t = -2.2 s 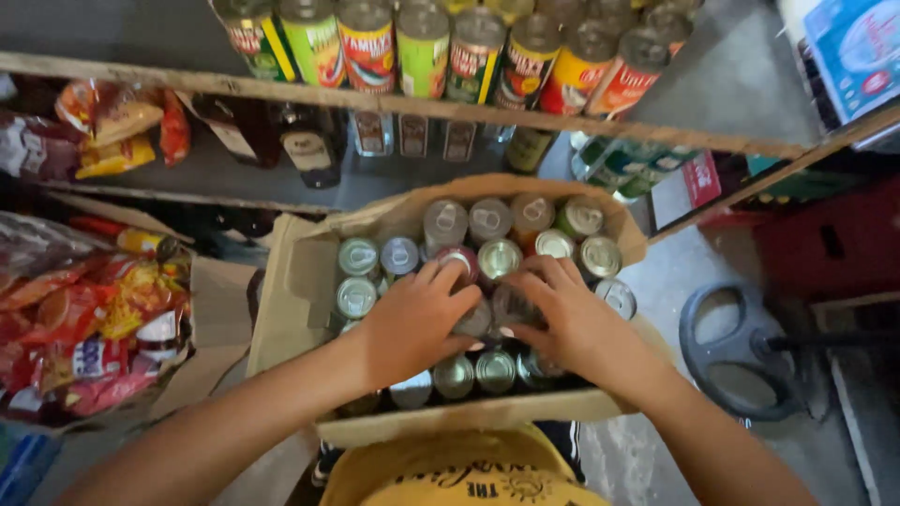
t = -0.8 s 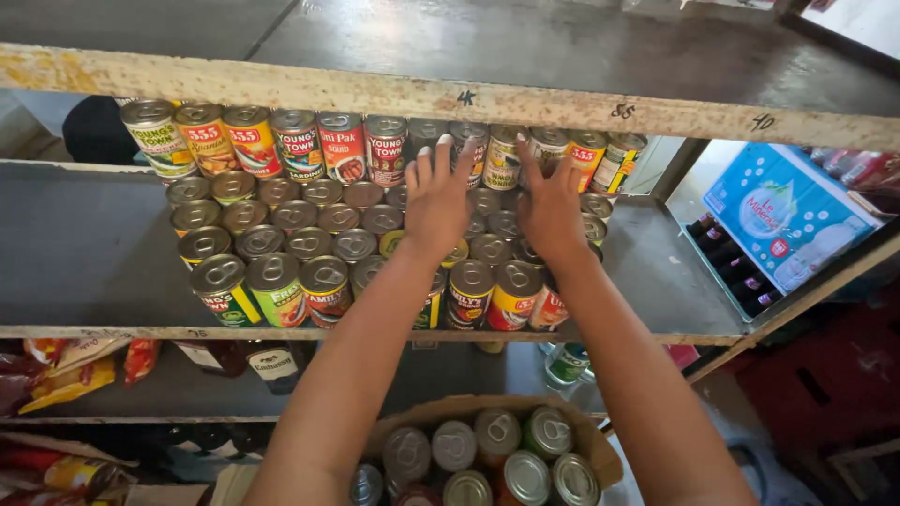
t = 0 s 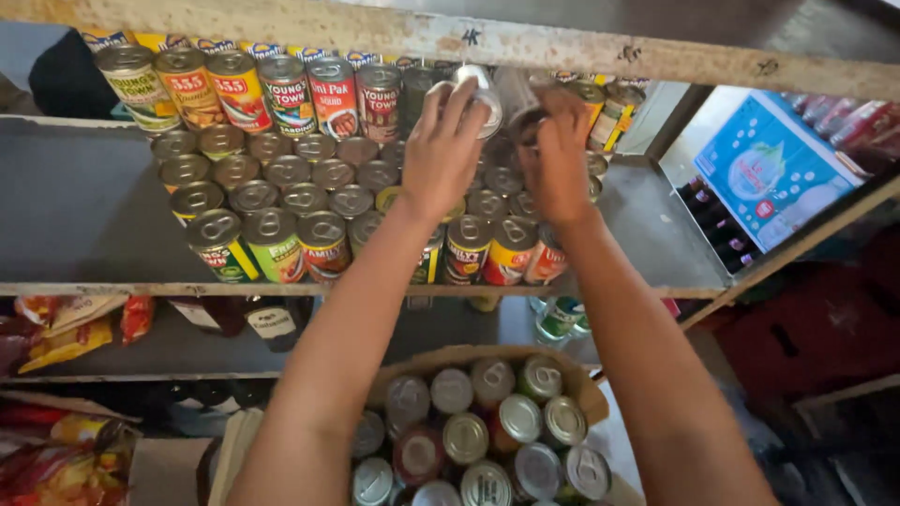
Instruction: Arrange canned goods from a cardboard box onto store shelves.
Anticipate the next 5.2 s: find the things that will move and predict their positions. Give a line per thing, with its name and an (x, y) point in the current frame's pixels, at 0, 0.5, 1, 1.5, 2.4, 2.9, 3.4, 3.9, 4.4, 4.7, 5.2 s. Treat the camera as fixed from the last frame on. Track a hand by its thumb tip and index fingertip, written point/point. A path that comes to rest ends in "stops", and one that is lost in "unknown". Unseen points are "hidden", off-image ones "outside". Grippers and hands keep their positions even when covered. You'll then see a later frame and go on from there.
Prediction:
dark red Young's Town sardine can: (478, 110) (454, 328) outside outside hidden hidden outside stops
cream-label can with stamped lid: (520, 107) (526, 290) outside outside stops
white-label can with silver lid: hidden hidden hidden hidden (554, 126) (546, 138) (407, 297) (316, 478) (321, 456) (323, 444) (323, 444)
yellow and red 555 can: (588, 101) hidden hidden hidden (588, 127) (588, 144) (542, 165) (365, 454) (358, 433) (372, 421) (372, 421)
left hand: (474, 141)/(483, 109) (467, 374)/(430, 330) outside outside (539, 156)/(561, 97) (552, 161)/(553, 124) (411, 359)/(369, 317) outside/(288, 490) (297, 486)/(315, 451) (334, 377)/(319, 347) (378, 150)/(370, 94)
right hand: (522, 150)/(530, 127) (527, 332)/(568, 302) outside outside/(513, 490) (589, 160)/(608, 106) (580, 167)/(601, 131) (537, 185)/(591, 160) outside/(321, 454) (349, 475)/(321, 425) (409, 261)/(407, 215) (453, 149)/(453, 87)

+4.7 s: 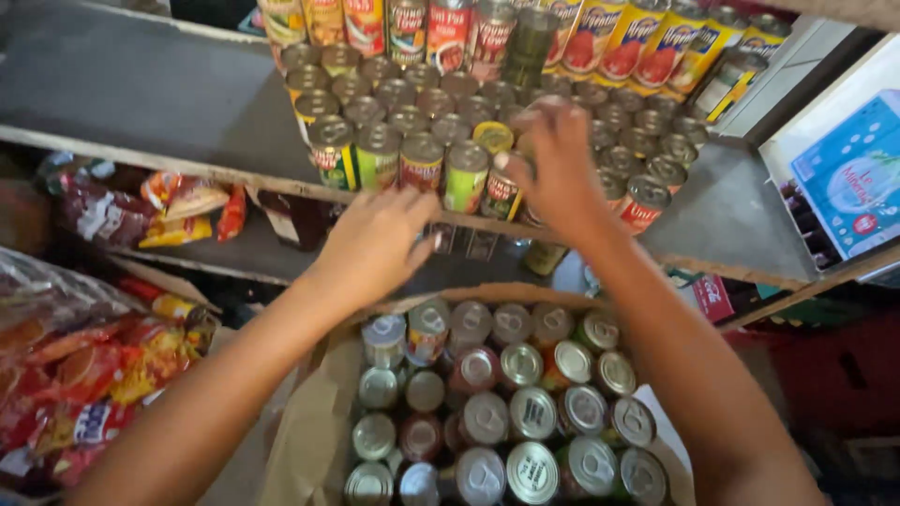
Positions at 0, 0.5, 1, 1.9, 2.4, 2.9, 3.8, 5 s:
red and white Young's Town can: (491, 38) (491, 38) (489, 57) (396, 211) (387, 372) (401, 349) stops
dark green can: (530, 46) (530, 46) (552, 58) (569, 84) (436, 354) (445, 342) stops
red Uni-Pak squid can: (449, 34) (449, 34) (449, 34) (449, 34) (449, 34) (449, 34) (455, 37) (404, 393)
can with yellow-striped label: (726, 83) (726, 83) (726, 83) (726, 83) (726, 83) (726, 83) (731, 84) (453, 391)
left hand: (431, 249)/(425, 221) (489, 74)/(496, 18) (493, 84)/(494, 40) (402, 246)/(362, 211) (382, 405)/(383, 371) (424, 268)/(426, 232) (471, 47)/outside (409, 423)/(398, 385)
right hand: (505, 171)/(514, 127) (553, 86)/(570, 23) (546, 89)/(564, 52) (549, 124)/(592, 87) (441, 391)/(451, 360) (618, 180)/(627, 150) (733, 89)/(775, 36) (469, 421)/(466, 389)

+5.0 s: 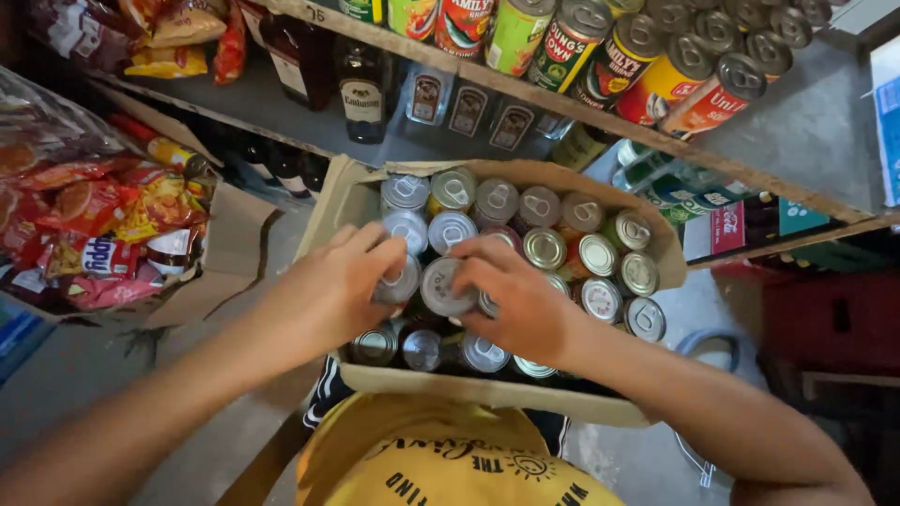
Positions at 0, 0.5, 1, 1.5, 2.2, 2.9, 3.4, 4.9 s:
red and yellow 555 sardine can: outside outside outside outside (398, 282) (360, 336) (345, 318) hidden
green Young's Town sardine can: outside outside outside outside (489, 252) (433, 338) stops
left hand: (397, 316)/(388, 274) (417, 188)/(403, 137) outside outside (411, 290)/(393, 231) (363, 365)/(371, 325) outside unknown
right hand: (462, 323)/(465, 289) (485, 173)/(488, 133) outside outside (487, 279)/(462, 200) (435, 357)/(422, 313) outside unknown

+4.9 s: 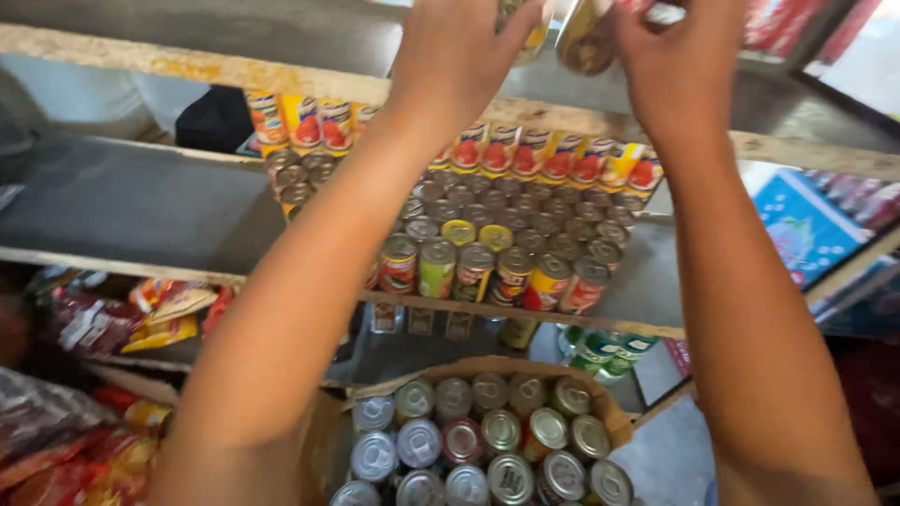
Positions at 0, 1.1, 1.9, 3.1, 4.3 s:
yellow-green Young's Town can: hidden (548, 39) outside hidden hidden
golden-orange 555 can: (588, 35) (609, 49) (582, 35) hidden hidden
red and yellow 555 sardine can: (546, 282) (546, 282) (546, 282) (546, 282) (586, 251)
orange Uni-Pak can: (584, 287) (584, 287) (584, 287) (584, 287) (641, 247)
right hand: (618, 22)/outside (605, 67)/(684, 1) (593, 84)/(593, 74) (630, 244)/(642, 230) (631, 261)/(656, 242)

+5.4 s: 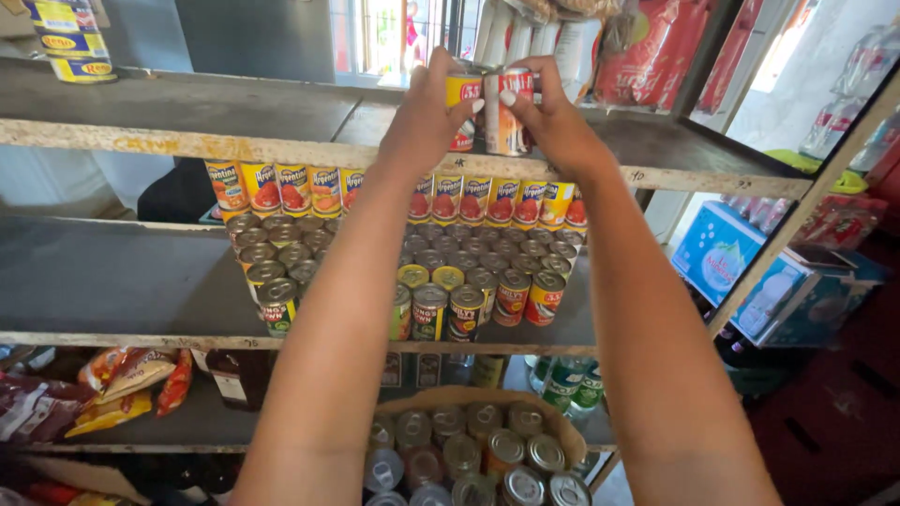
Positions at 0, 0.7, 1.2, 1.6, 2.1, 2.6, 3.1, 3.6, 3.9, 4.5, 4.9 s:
red and yellow 555 sardine can: (463, 110) (462, 115) (462, 107) (451, 103) (450, 112) (449, 123) (447, 135) hidden hidden hidden hidden
orange Uni-Pak can: (509, 111) (505, 118) (500, 114) (495, 110) (492, 118) (490, 126) (487, 134) hidden hidden hidden hidden
green Young's Town sardine can: (429, 312) (429, 312) (429, 312) (429, 312) (432, 306) (436, 299) (446, 276) (468, 62) (464, 111) (466, 115) (473, 115)
black Family's Brand sardine can: (464, 313) (464, 313) (464, 313) (464, 313) (464, 313) (463, 303) (491, 272) (543, 63) (520, 113) (522, 121) (510, 121)
left hand: (475, 112)/(454, 68) (462, 87)/(438, 132) (456, 82)/(455, 123) (465, 93)/(456, 110) (449, 242)/(446, 220) (442, 314)/(436, 279) (450, 291)/(440, 277) (475, 79)/(453, 31) (470, 126)/(455, 73) (471, 136)/(443, 134) (477, 139)/(453, 120)
right hand: (510, 95)/(520, 72) (525, 94)/(523, 127) (530, 87)/(517, 122) (508, 105)/(501, 123) unknown

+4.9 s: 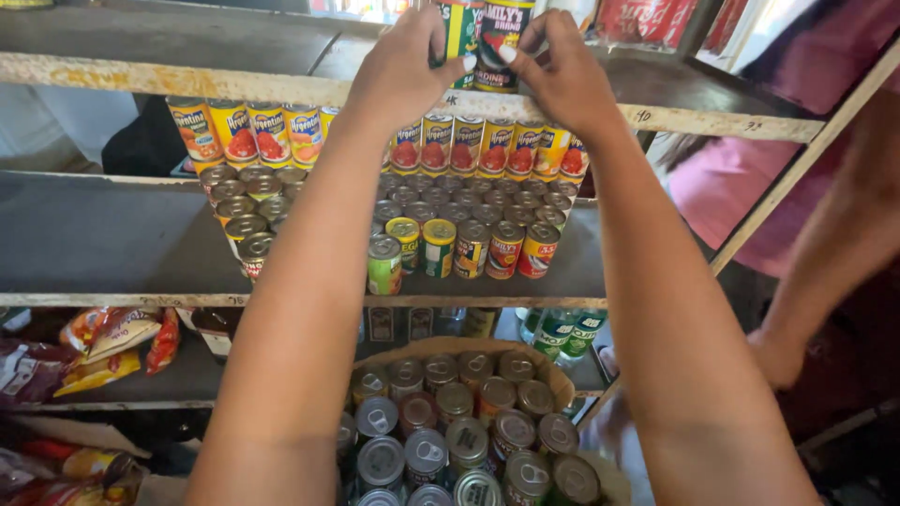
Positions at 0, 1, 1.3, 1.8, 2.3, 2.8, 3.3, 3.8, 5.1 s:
green Young's Town sardine can: (457, 39) hidden hidden hidden (441, 25) hidden hidden hidden hidden
red Family's Brand sardine can: (335, 254) (335, 254) (335, 254) (335, 249) (329, 135) (473, 23) (481, 33) (477, 36) hidden
light green Fresca can: (384, 266) (384, 266) (384, 266) (381, 256) (495, 150) (523, 31) (531, 38) (521, 39) hidden
right hand: (506, 57)/(531, 43) (530, 126)/(550, 113) (407, 249)/(408, 225) (384, 282)/(396, 256) (486, 189)/(534, 170) (532, 45)/outside (521, 71)/(570, 12) (527, 70)/(544, 31) (409, 265)/(406, 231)

